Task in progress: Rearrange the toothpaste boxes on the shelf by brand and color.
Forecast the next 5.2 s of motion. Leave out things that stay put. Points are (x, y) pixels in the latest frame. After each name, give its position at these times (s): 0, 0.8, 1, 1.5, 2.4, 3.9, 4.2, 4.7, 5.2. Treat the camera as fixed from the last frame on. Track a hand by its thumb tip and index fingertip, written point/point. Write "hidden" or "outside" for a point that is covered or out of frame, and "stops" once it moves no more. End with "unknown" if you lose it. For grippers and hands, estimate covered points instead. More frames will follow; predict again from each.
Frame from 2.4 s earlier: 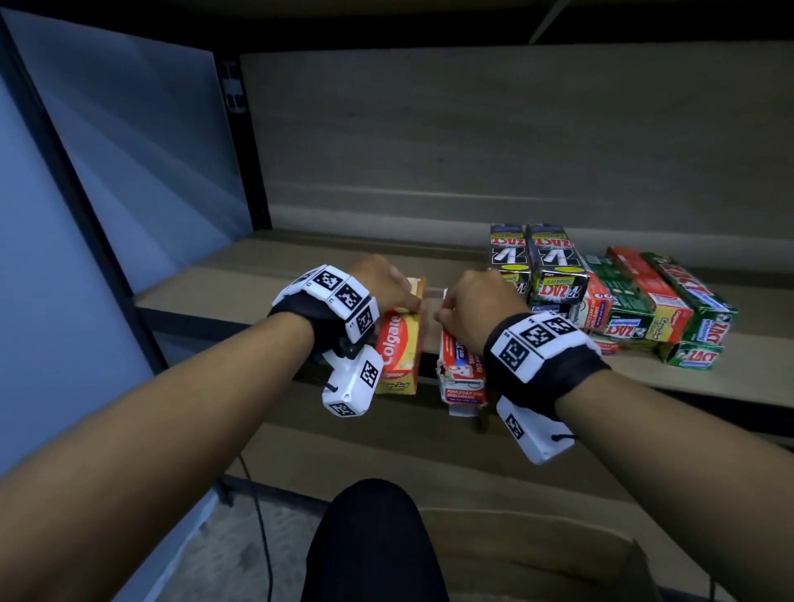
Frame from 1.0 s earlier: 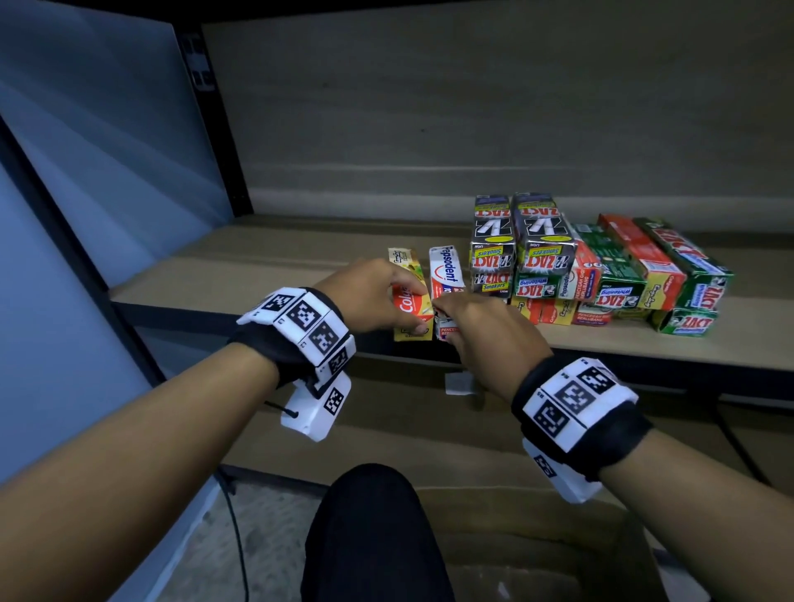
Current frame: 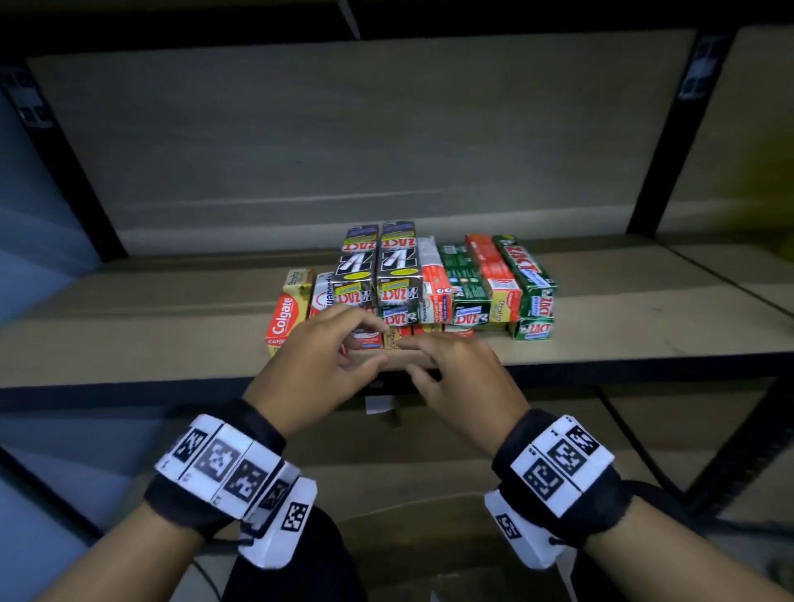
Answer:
green Zact toothpaste box: (526, 273) (526, 273) (525, 269) (525, 271) (589, 270) (630, 298) (630, 298) (621, 296) (617, 285)
green Zact toothpaste box: (463, 281) (463, 281) (463, 281) (467, 261) (529, 229) (612, 304) (612, 304) (604, 315) (617, 328)
left hand: (384, 362)/(388, 334) (535, 316)/(542, 276) (522, 330)/(523, 263) (467, 326)/(489, 273) (524, 256)/(542, 210) (619, 348)/(600, 320) (620, 348)/(600, 321) (611, 364)/(591, 342) (589, 384)/(588, 352)
right hand: (411, 366)/(394, 340) (548, 307)/(551, 278) (532, 313)/(539, 263) (520, 313)/(525, 270) (610, 303)/(613, 265) (667, 312)/(624, 276) (646, 319)/(622, 282) (631, 307)/(623, 278) (657, 303)/(631, 271)

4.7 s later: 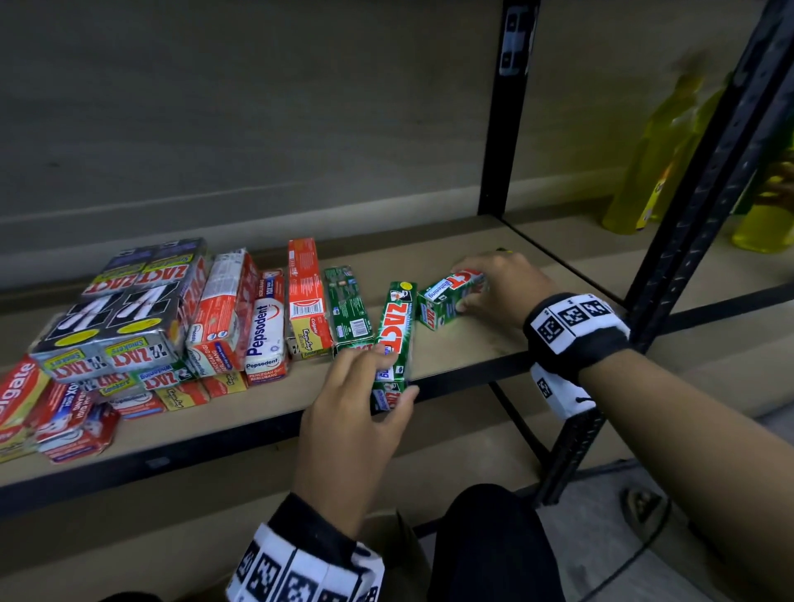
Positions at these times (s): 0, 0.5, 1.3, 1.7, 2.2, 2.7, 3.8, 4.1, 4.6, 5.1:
green Zact toothpaste box: (452, 295) (445, 285) (466, 271) (471, 270) (466, 267) (461, 264) (450, 265) stops
green Zact toothpaste box: (395, 344) (396, 366) (476, 320) (473, 310) (469, 295) stops
left hand: (417, 393)/(395, 370) (387, 425)/(380, 391) (420, 345)/(439, 319) (432, 329)/(434, 294) (433, 308)/(440, 274) (425, 275)/(425, 263) (362, 404)/(370, 353) (304, 376)/(311, 299) (275, 365)/(281, 299) (152, 379)/(151, 312)
right hand: (461, 306)/(453, 275) (484, 299)/(457, 268) (529, 310)/(513, 281) (528, 307)/(483, 247) (511, 291)/(478, 257) (505, 292)/(475, 254) (376, 363)/(353, 313) (366, 369)/(347, 309) (338, 360)/(316, 279) (312, 354)/(290, 299)

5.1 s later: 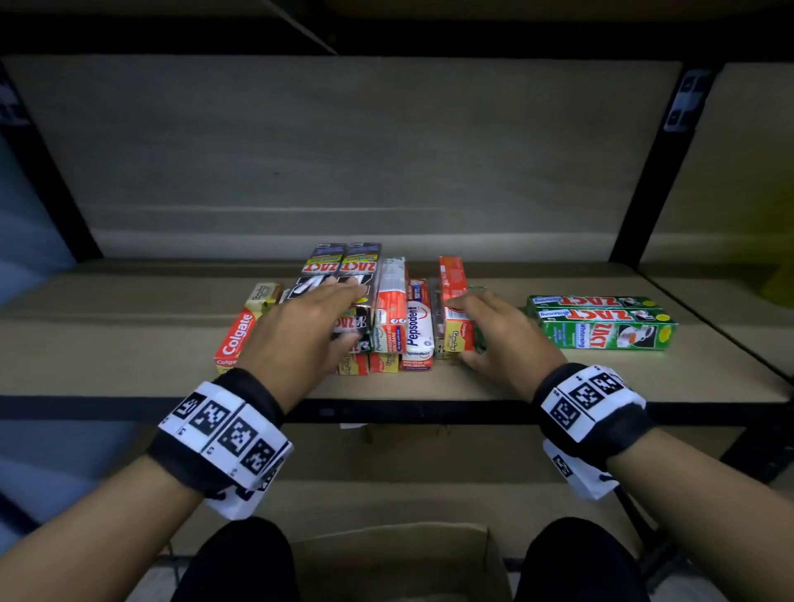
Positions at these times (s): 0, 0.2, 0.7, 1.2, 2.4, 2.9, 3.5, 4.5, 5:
green Zact toothpaste box: (487, 323) (487, 323) (487, 323) (487, 323) (487, 323) (487, 323) (482, 321) (539, 328) (583, 355)
green Zact toothpaste box: hidden hidden (337, 311) (337, 311) (337, 311) (337, 311) (359, 299) (508, 273) (716, 275)
black Zact toothpaste box: (354, 283) (350, 282) (283, 249) (225, 279) hidden (228, 326) stops
red and yellow Colgate box: (455, 304) (452, 297) (400, 259) (309, 249) (252, 276) stops
left hand: (349, 343)/(361, 293) (339, 328)/(352, 285) (267, 292)/(273, 252) (220, 323)/(221, 286) (284, 327)/(285, 283) (375, 365)/(376, 311) (366, 350)/(373, 307) (518, 296)/(508, 250) (694, 304)/(689, 247)
right hand: (459, 355)/(450, 305) (456, 339)/(453, 296) (410, 301)/(407, 256) (309, 283)/(297, 239) (351, 300)/(348, 262) (460, 347)/(462, 309) (469, 361)/(478, 338) (590, 306)/(577, 303) (642, 360)/(648, 343)

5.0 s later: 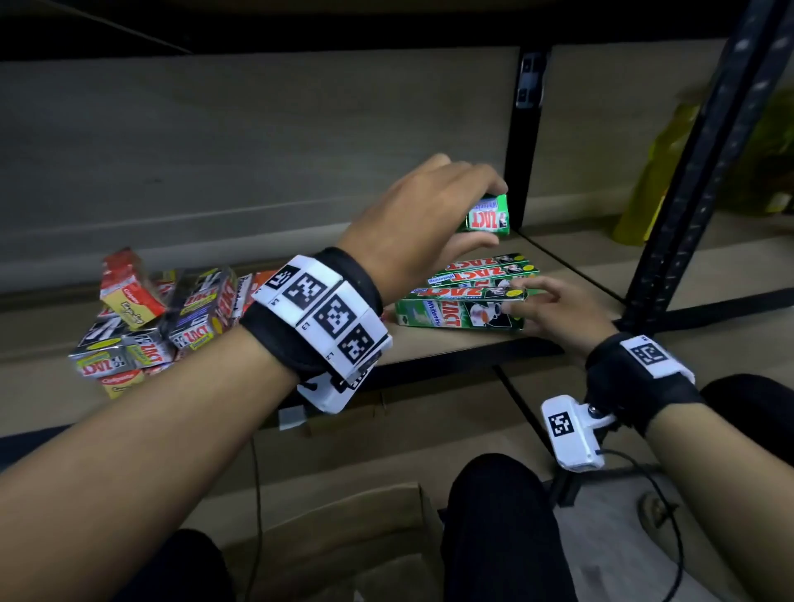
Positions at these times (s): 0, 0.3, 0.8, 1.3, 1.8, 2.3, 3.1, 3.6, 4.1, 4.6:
green Zact toothpaste box: (462, 309) (477, 312) (475, 287) (475, 287) (475, 287) (475, 287) (477, 288) (482, 287) (485, 282) (476, 282)
green Zact toothpaste box: (484, 216) (512, 220) (466, 272) (455, 274) (477, 310) (476, 317) (480, 318) (490, 315) (498, 308) (486, 310)
left hand: (495, 244)/(489, 200) (528, 242)/(516, 197) (484, 251)/(469, 218) (461, 252)/(456, 207) (429, 303)/(430, 280) (428, 316)/(437, 289) (446, 324)/(450, 291) (459, 321)/(454, 289) (468, 315)/(465, 292) (437, 328)/(435, 296)
right hand: (502, 303)/(508, 289) (518, 313)/(521, 291) (492, 320)/(491, 270) (471, 320)/(467, 289) (502, 322)/(498, 290) (500, 323)/(497, 297) (516, 320)/(494, 292) (536, 312)/(503, 292) (544, 306)/(507, 285) (514, 298)/(489, 277)

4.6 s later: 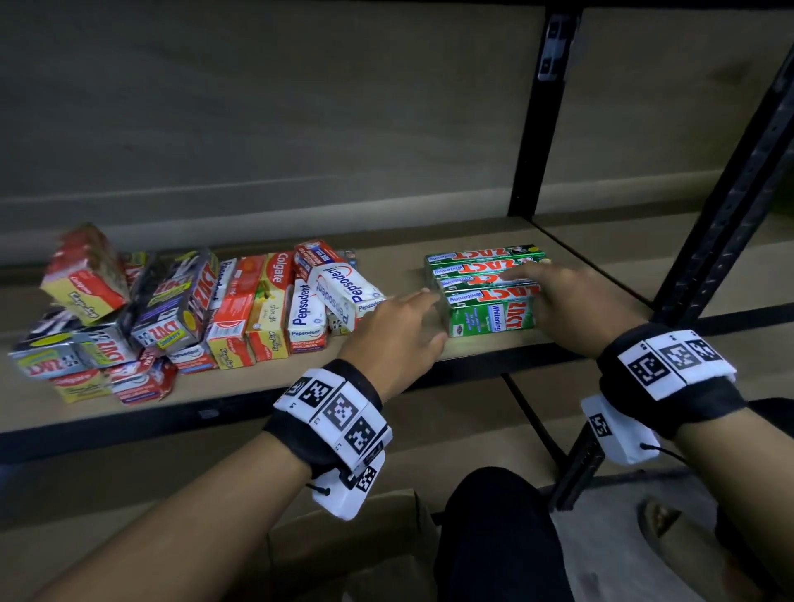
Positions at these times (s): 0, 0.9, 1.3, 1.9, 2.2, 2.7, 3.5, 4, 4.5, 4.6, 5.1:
green Zact toothpaste box: (501, 312) (536, 304) stops
red and white Pepsodent box: (337, 281) (336, 284) (341, 287) (361, 304) (355, 309) (338, 284) (202, 213) (142, 261) (110, 271) stops
red and white Pepsodent box: (306, 314) (301, 313) (305, 316) (307, 343) (311, 343) (303, 315) (40, 198) outside (2, 250) outside outside
grey-black Zact toothpaste box: hidden hidden hidden hidden hidden hidden (294, 300) (294, 300) (294, 300) (294, 300) (316, 287)
left hand: (446, 332)/(444, 294) (317, 353)/(314, 307) (314, 344)/(311, 315) (326, 426)/(321, 371) (310, 409)/(326, 361) (296, 343)/(307, 299) outside outside (6, 305)/outside outside outside
right hand: (534, 300)/(506, 274) (336, 329)/(338, 277) (352, 324)/(349, 280) (379, 339)/(380, 294) (370, 346)/(375, 296) (354, 321)/(362, 270) (237, 238)/(250, 191) (162, 265)/(182, 229) (131, 289)/(153, 249) (171, 281)/(173, 245) (333, 322)/(320, 291)

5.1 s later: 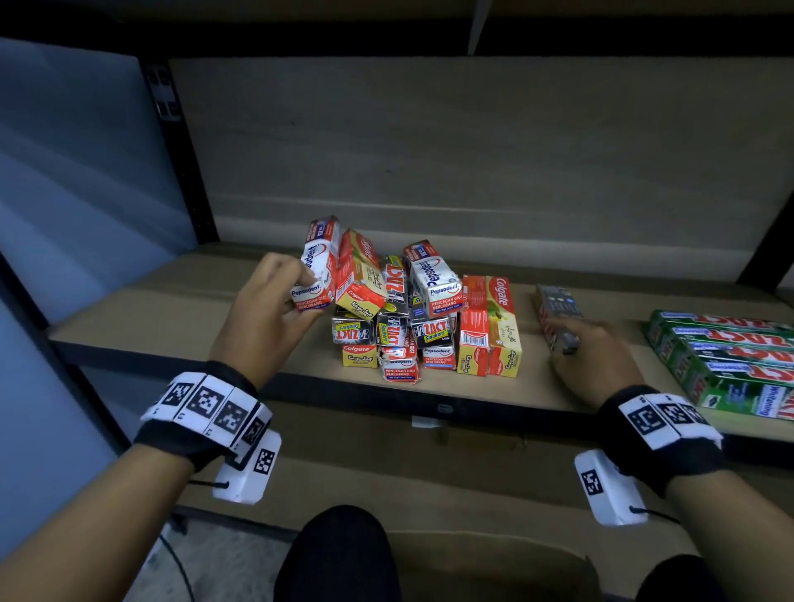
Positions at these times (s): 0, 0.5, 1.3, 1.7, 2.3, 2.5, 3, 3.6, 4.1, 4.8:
red and yellow Colgate box: (360, 276) (362, 271) (362, 277) (362, 277) (361, 274) (358, 272) (339, 264) (251, 323) stops
red and white Pepsodent box: (318, 262) (316, 289) (314, 331) stops
grey-black Zact toothpaste box: (560, 319) (562, 319) (579, 320) (543, 270) (428, 244) (406, 259) (374, 264) (355, 293) stops
red and yellow Colgate box: (473, 325) (473, 325) (473, 325) (473, 325) (473, 325) (473, 325) (473, 325) (473, 325) (473, 325) (490, 320)
left hand: (326, 310)/(313, 290) (356, 328)/(377, 278) (449, 336)/(472, 294) (457, 310)/(455, 274) (397, 324)/(372, 272) (368, 314)/(361, 269) (360, 322)/(358, 264) (433, 341)/(441, 304) (495, 384)/(494, 333) (507, 379)/(498, 348)
right hand: (557, 356)/(545, 322) (549, 351)/(544, 318) (575, 334)/(579, 311) (554, 291)/(562, 262) (432, 254)/(438, 226) (407, 265)/(414, 242) (365, 288)/(377, 262) (489, 309)/(480, 272) (502, 361)/(491, 323) (519, 367)/(502, 337)

